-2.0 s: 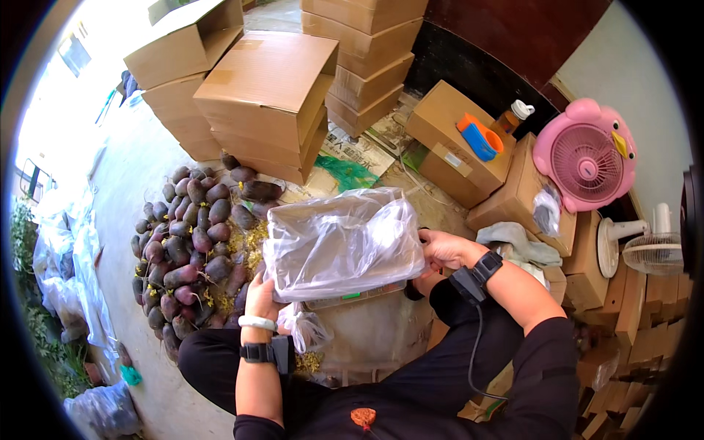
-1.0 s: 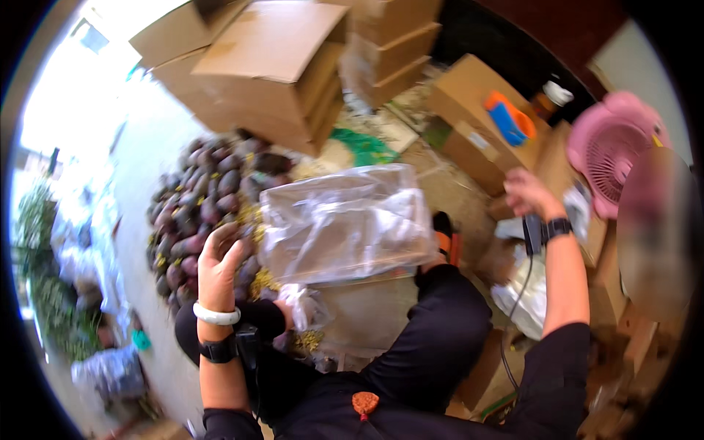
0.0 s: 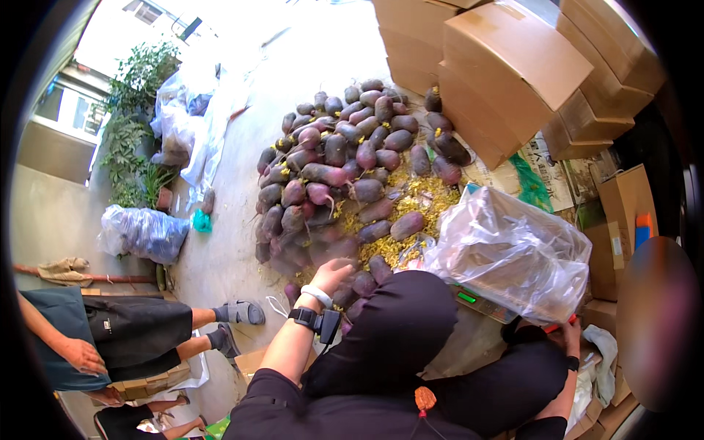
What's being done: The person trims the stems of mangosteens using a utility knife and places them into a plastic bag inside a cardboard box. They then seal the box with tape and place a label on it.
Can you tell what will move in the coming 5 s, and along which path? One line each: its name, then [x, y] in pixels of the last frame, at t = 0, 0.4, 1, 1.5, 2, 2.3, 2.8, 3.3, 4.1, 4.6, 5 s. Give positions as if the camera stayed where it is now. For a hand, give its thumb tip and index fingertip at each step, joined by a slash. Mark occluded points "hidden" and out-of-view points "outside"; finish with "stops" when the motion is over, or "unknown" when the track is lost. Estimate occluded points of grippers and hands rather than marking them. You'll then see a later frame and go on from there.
orange and black utility knife: [559, 324] [632, 320] [581, 294] [538, 294] [516, 290] [494, 278] [462, 261] [467, 275] [461, 268] [560, 225] [588, 281]
dark purple radish: hidden [343, 267] [343, 267] [343, 267] [367, 256] [368, 245] [411, 243] [415, 262] [416, 217] [381, 190] [554, 266]
left hand: [351, 267]/[352, 262] [266, 274]/[268, 271] [300, 299]/[284, 300] [313, 272]/[323, 275] [367, 268]/[355, 251] [369, 257]/[370, 240] [410, 275]/[426, 222] [400, 290]/[434, 248] [423, 238]/[417, 194] [383, 209]/[386, 184] [538, 281]/[549, 253]
right hand: [561, 316]/[562, 315] [645, 307]/[640, 308] [591, 272]/[589, 254] [541, 275]/[542, 261] [513, 280]/[514, 269] [490, 284]/[485, 279] [458, 270]/[461, 265] [460, 283]/[456, 275] [448, 233]/[438, 245] [544, 234]/[554, 221] [576, 270]/[585, 263]

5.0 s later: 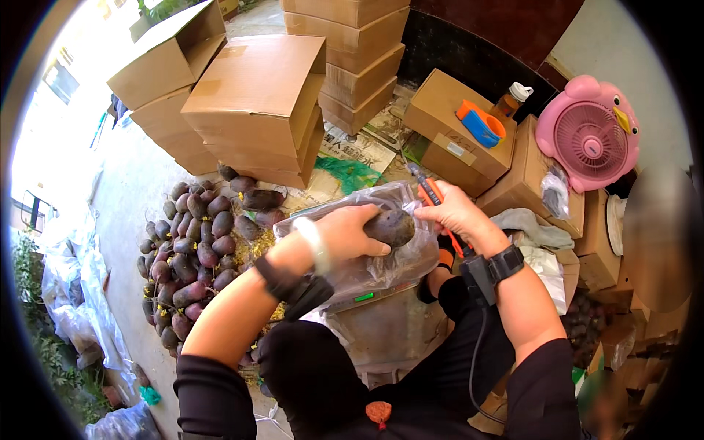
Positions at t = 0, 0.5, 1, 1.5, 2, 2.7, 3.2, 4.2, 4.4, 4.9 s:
orange and black utility knife: [436, 206] [429, 211] [442, 211] [449, 193] [398, 208] [280, 286] [285, 287] [284, 248] [310, 197] [427, 200]
dark purple radish: [388, 227] [390, 259] [381, 259] [368, 259] [368, 259] [368, 259] [368, 259] [368, 259] [368, 259] hidden
dark purple radish: [225, 280] [225, 280] [225, 280] [227, 278] [229, 276] [240, 297] [242, 306] [217, 281] [200, 272] hidden
left hand: [380, 252]/[377, 221] [385, 275]/[381, 253] [400, 262]/[400, 255] [230, 243]/[223, 228] [240, 286]/[224, 269] [267, 313]/[240, 268] [265, 322]/[249, 276] [230, 294]/[207, 265] [216, 290]/[204, 252] [385, 253]/[382, 234]
right hand: [415, 210]/[422, 195] [416, 218]/[419, 201] [426, 215]/[428, 199] [431, 191]/[434, 177] [383, 190]/[384, 188] [280, 300]/[281, 289] [284, 297]/[286, 290] [286, 262]/[288, 250] [308, 207]/[309, 200] [417, 210]/[419, 186]

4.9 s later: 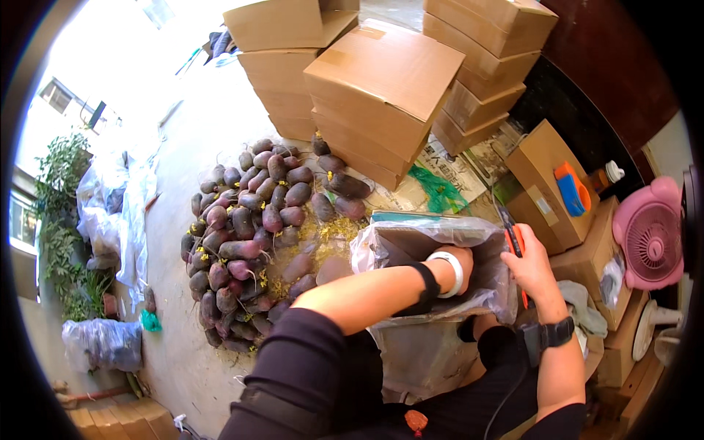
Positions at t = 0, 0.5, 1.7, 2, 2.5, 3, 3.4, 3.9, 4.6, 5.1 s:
orange and black utility knife: [515, 249] [520, 257] [519, 241] [504, 241] [408, 275] [366, 301] [371, 305] [371, 297] [378, 300] [363, 304]
dark purple radish: [213, 337] [213, 337] [219, 299] [212, 309] [268, 302] [320, 302] [324, 309] [328, 298] [317, 273] [311, 266]
left hand: [456, 283]/[458, 264] [453, 281]/[454, 273] [228, 308]/[208, 298] [222, 314]/[211, 307] [286, 311]/[264, 287] [337, 315]/[325, 274] [335, 325]/[336, 282] [332, 317]/[341, 273] [335, 282]/[312, 247] [320, 272]/[297, 243]
right hand: [504, 255]/[512, 233] [510, 258]/[514, 226] [505, 234]/[507, 217] [491, 224]/[496, 212] [408, 277]/[404, 264] [362, 311]/[364, 303] [368, 316]/[366, 309] [362, 308]/[359, 308] [353, 278]/[355, 290] [339, 267]/[341, 283]

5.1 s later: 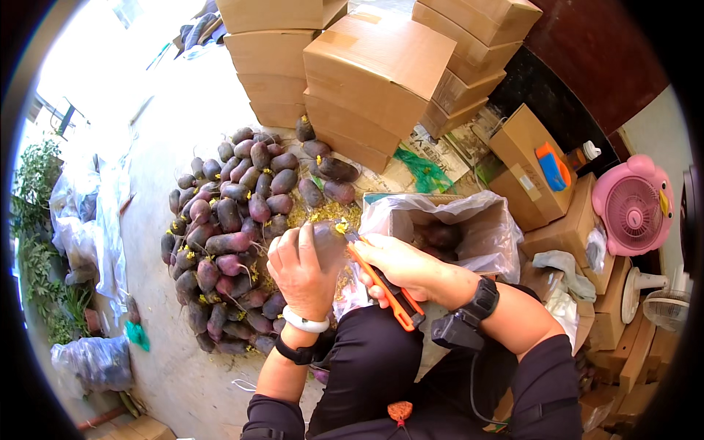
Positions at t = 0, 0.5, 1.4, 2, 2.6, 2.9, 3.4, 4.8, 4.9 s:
orange and black utility knife: [382, 280] [371, 281] [521, 228] [500, 222] [518, 227] [526, 211] [484, 204] [392, 239] [372, 259]
dark purple radish: [324, 246] [323, 244] [426, 235] hidden hidden hidden hidden hidden hidden
dusty purple radish: hidden hidden hidden hidden hidden hidden hidden [225, 284] [243, 273]
left hand: [328, 254]/[306, 224] [325, 253]/[308, 224] [425, 272]/[426, 202] [410, 273]/[405, 261] [434, 272]/[429, 255] [464, 260]/[465, 232] [266, 295]/[264, 289] [207, 293]/[218, 272] [221, 283]/[237, 260]
right hand: [354, 245]/[357, 261] [351, 238]/[345, 257] [512, 216]/[514, 207] [492, 236]/[505, 214] [507, 223]/[513, 204] [518, 199]/[518, 186] [474, 191]/[474, 180] [394, 252]/[387, 240] [374, 272]/[368, 260]

